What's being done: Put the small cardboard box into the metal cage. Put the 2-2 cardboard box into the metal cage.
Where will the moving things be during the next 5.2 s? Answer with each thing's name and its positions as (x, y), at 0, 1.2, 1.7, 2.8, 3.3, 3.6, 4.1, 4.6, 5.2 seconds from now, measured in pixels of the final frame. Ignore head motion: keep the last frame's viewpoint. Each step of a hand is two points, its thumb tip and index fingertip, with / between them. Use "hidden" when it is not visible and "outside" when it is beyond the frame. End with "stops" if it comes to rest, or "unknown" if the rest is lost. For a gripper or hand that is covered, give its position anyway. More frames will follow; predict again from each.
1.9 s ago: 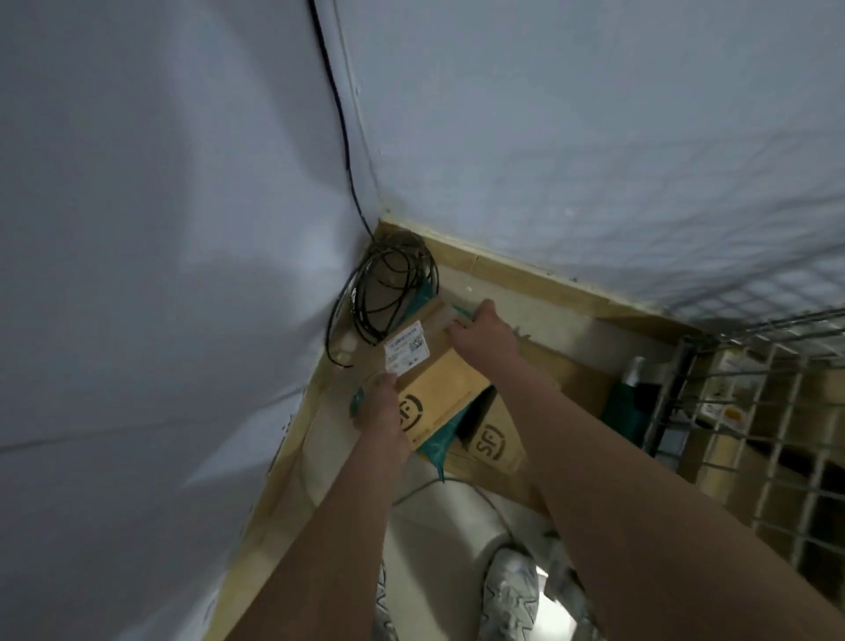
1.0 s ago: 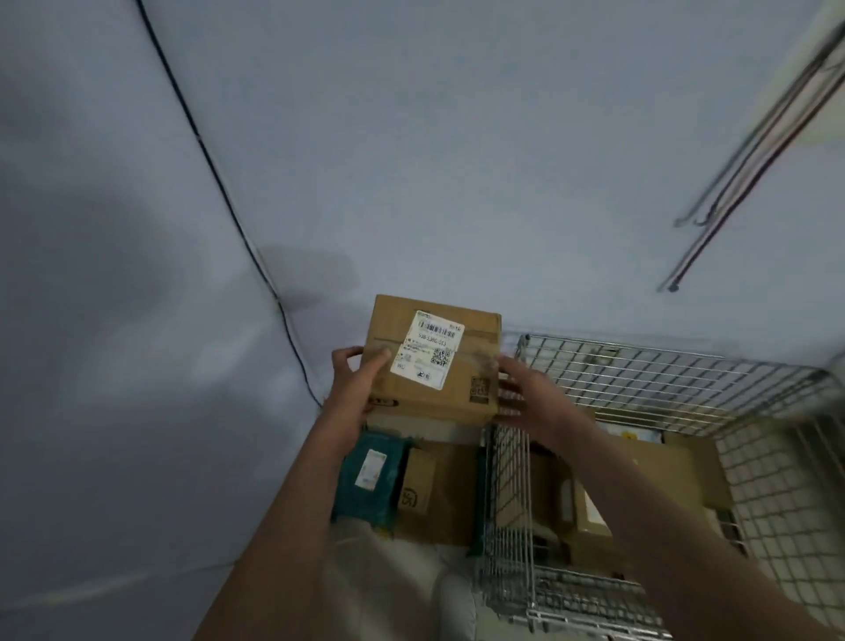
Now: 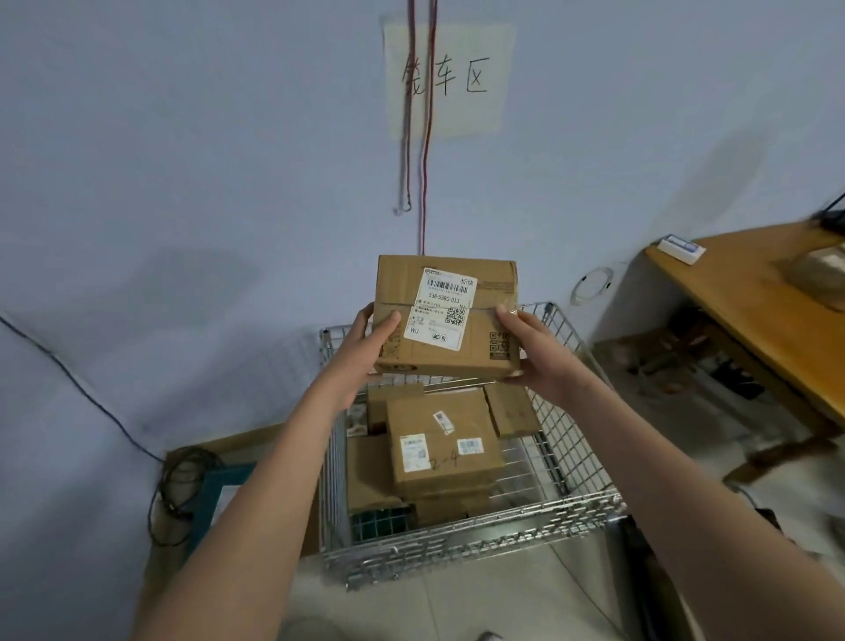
small cardboard box with white label: (445, 315) (528, 320) (544, 383) (515, 460) (503, 458) (506, 455) (506, 461) (506, 461) hidden
left hand: (405, 310)/(384, 301) (505, 299)/(483, 302) (522, 370)/(513, 365) (506, 462)/(491, 461) (514, 461)/(497, 449) (517, 457)/(503, 446) (500, 367)/(487, 368) (330, 432)/(296, 428) outside
right hand: (494, 312)/(495, 318) (572, 303)/(568, 315) (580, 358)/(582, 369) (539, 454)/(538, 456) (528, 454)/(527, 447) (533, 447)/(536, 443) (547, 385)/(545, 388) (435, 361)/(426, 336) (235, 497)/(208, 456)

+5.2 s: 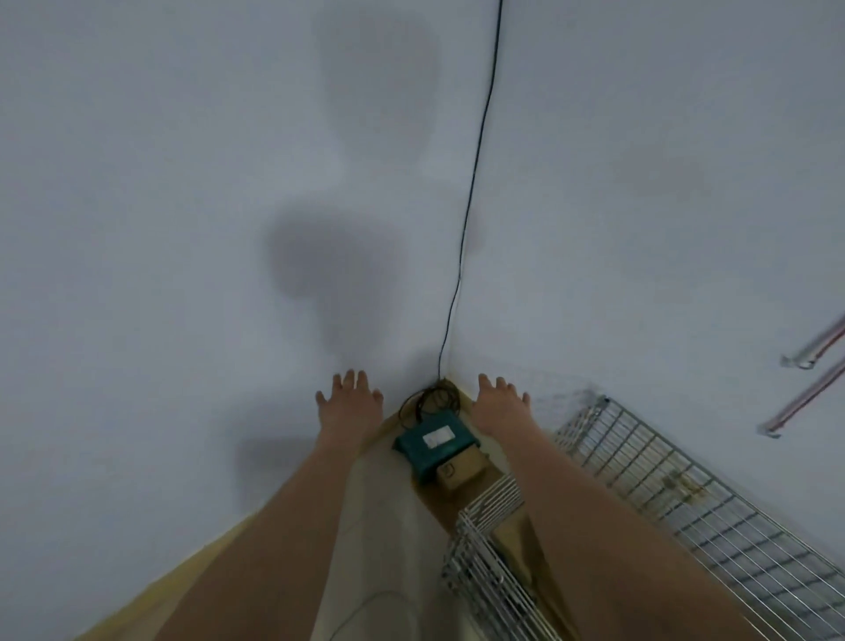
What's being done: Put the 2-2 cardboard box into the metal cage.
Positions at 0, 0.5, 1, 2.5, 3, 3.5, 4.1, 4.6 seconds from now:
cardboard box marked 2-2: (462, 468) (462, 468) (462, 468) (465, 462) (463, 477) (492, 426) (530, 347) (561, 378)
left hand: (374, 390)/(360, 370) (415, 341)/(401, 325) (410, 323)/(401, 314) (458, 443)/(455, 448) (460, 463)/(459, 470) (479, 408)/(478, 413) (501, 318)/(505, 322) (538, 325)/(542, 348)
right hand: (476, 403)/(484, 374) (478, 350)/(484, 329) (468, 334)/(477, 321) (472, 454)/(469, 456) (465, 468)/(462, 469) (484, 394)/(499, 431) (534, 323)/(538, 343) (564, 359)/(568, 379)

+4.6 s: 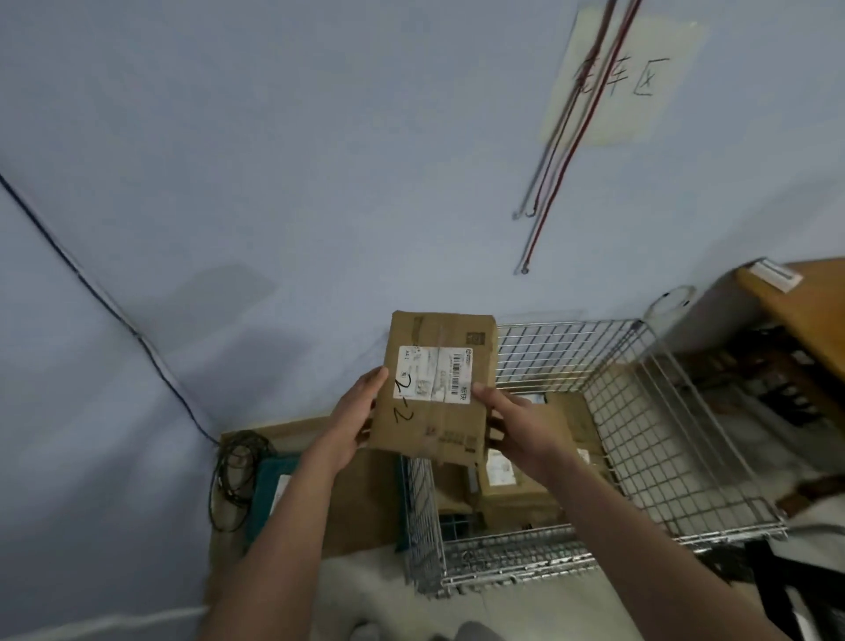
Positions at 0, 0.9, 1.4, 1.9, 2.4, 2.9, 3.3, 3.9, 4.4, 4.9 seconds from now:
cardboard box marked 2-2: (436, 385) (657, 351) (652, 318) (670, 343) (664, 420) (646, 481) (634, 500) (621, 509) (612, 510) (596, 513)
left hand: (390, 367)/(395, 374) (672, 348)/(616, 329) (665, 305)/(617, 287) (687, 323)/(634, 313) (683, 395)/(644, 384) (657, 469)/(617, 455) (628, 482)/(613, 471) (613, 491)/(593, 493) (598, 504)/(581, 495) (586, 520)/(561, 504)
right hand: (472, 392)/(469, 395) (750, 360)/(727, 357) (729, 306)/(698, 314) (739, 337)/(709, 352) (680, 391)/(678, 395) (655, 453)/(665, 469) (642, 489)/(646, 497) (639, 485)/(648, 495) (625, 501)/(629, 509) (612, 512)/(609, 512)

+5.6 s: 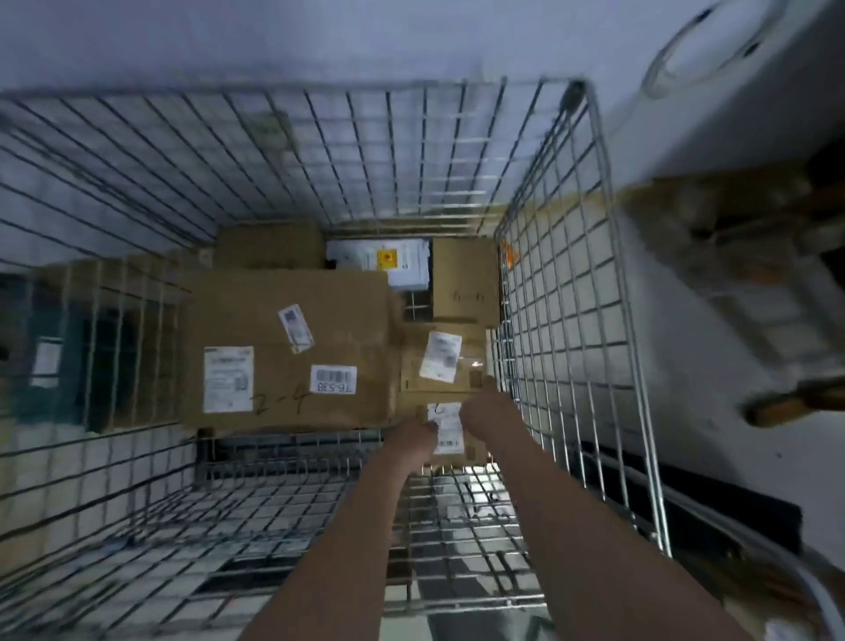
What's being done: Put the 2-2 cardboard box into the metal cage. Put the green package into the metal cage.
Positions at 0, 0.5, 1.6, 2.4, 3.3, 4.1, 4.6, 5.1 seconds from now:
green plastic package: (55, 363) (55, 363) (55, 363) (55, 363) (55, 363) (63, 366) outside outside
left hand: (434, 422)/(427, 434) outside unknown
right hand: (468, 407)/(483, 387) (209, 361)/(247, 267) outside outside (13, 391)/(52, 367) (44, 371)/(81, 371) outside outside

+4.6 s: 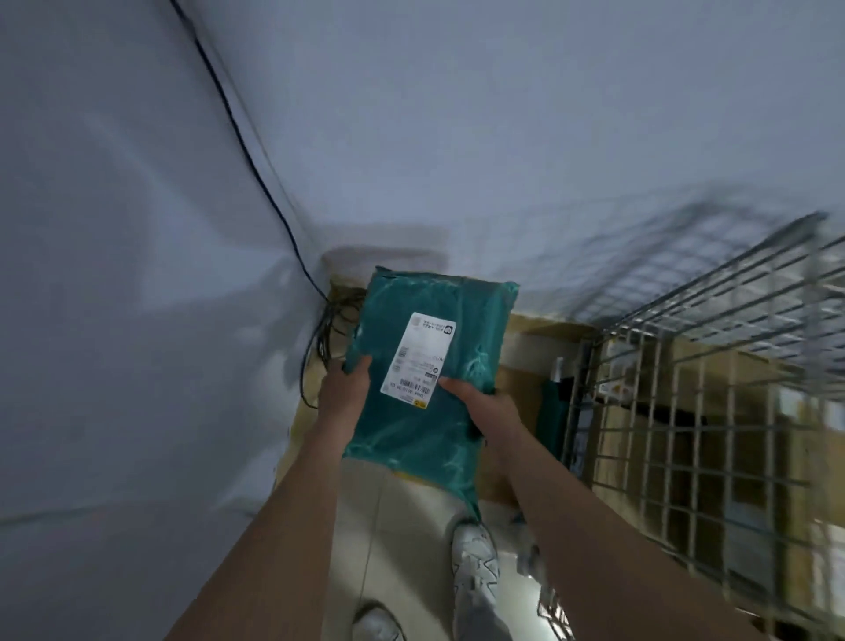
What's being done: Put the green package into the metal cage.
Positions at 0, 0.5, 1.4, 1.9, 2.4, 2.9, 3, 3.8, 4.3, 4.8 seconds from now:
green plastic package: (425, 374) (774, 375) hidden hidden hidden hidden hidden outside outside outside

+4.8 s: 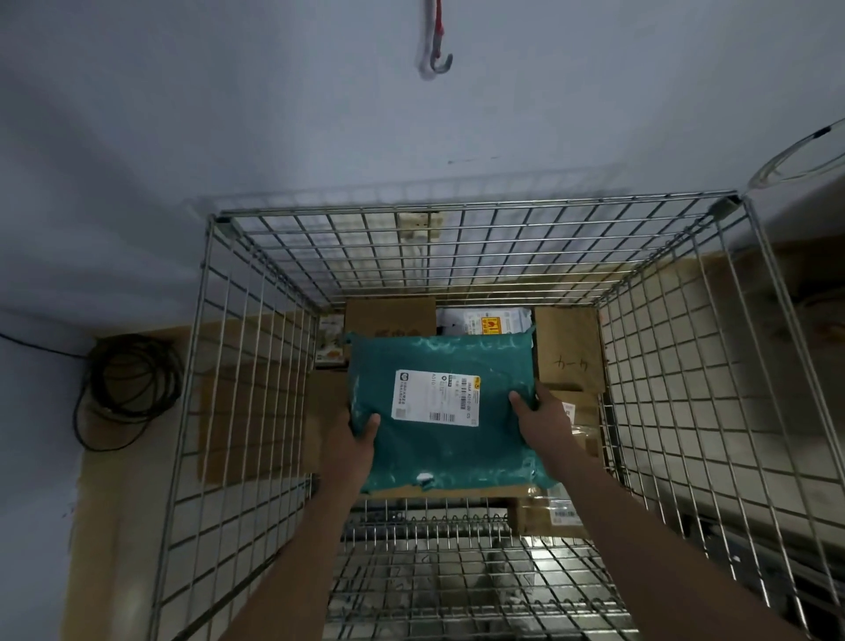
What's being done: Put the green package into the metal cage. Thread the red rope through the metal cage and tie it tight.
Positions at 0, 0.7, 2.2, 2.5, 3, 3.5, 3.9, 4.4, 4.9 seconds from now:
red rope with end hooks: (438, 24) (438, 24) (438, 24) hidden hidden hidden hidden hidden outside
left hand: (379, 412)/(366, 414) (365, 378)/(356, 382) unknown

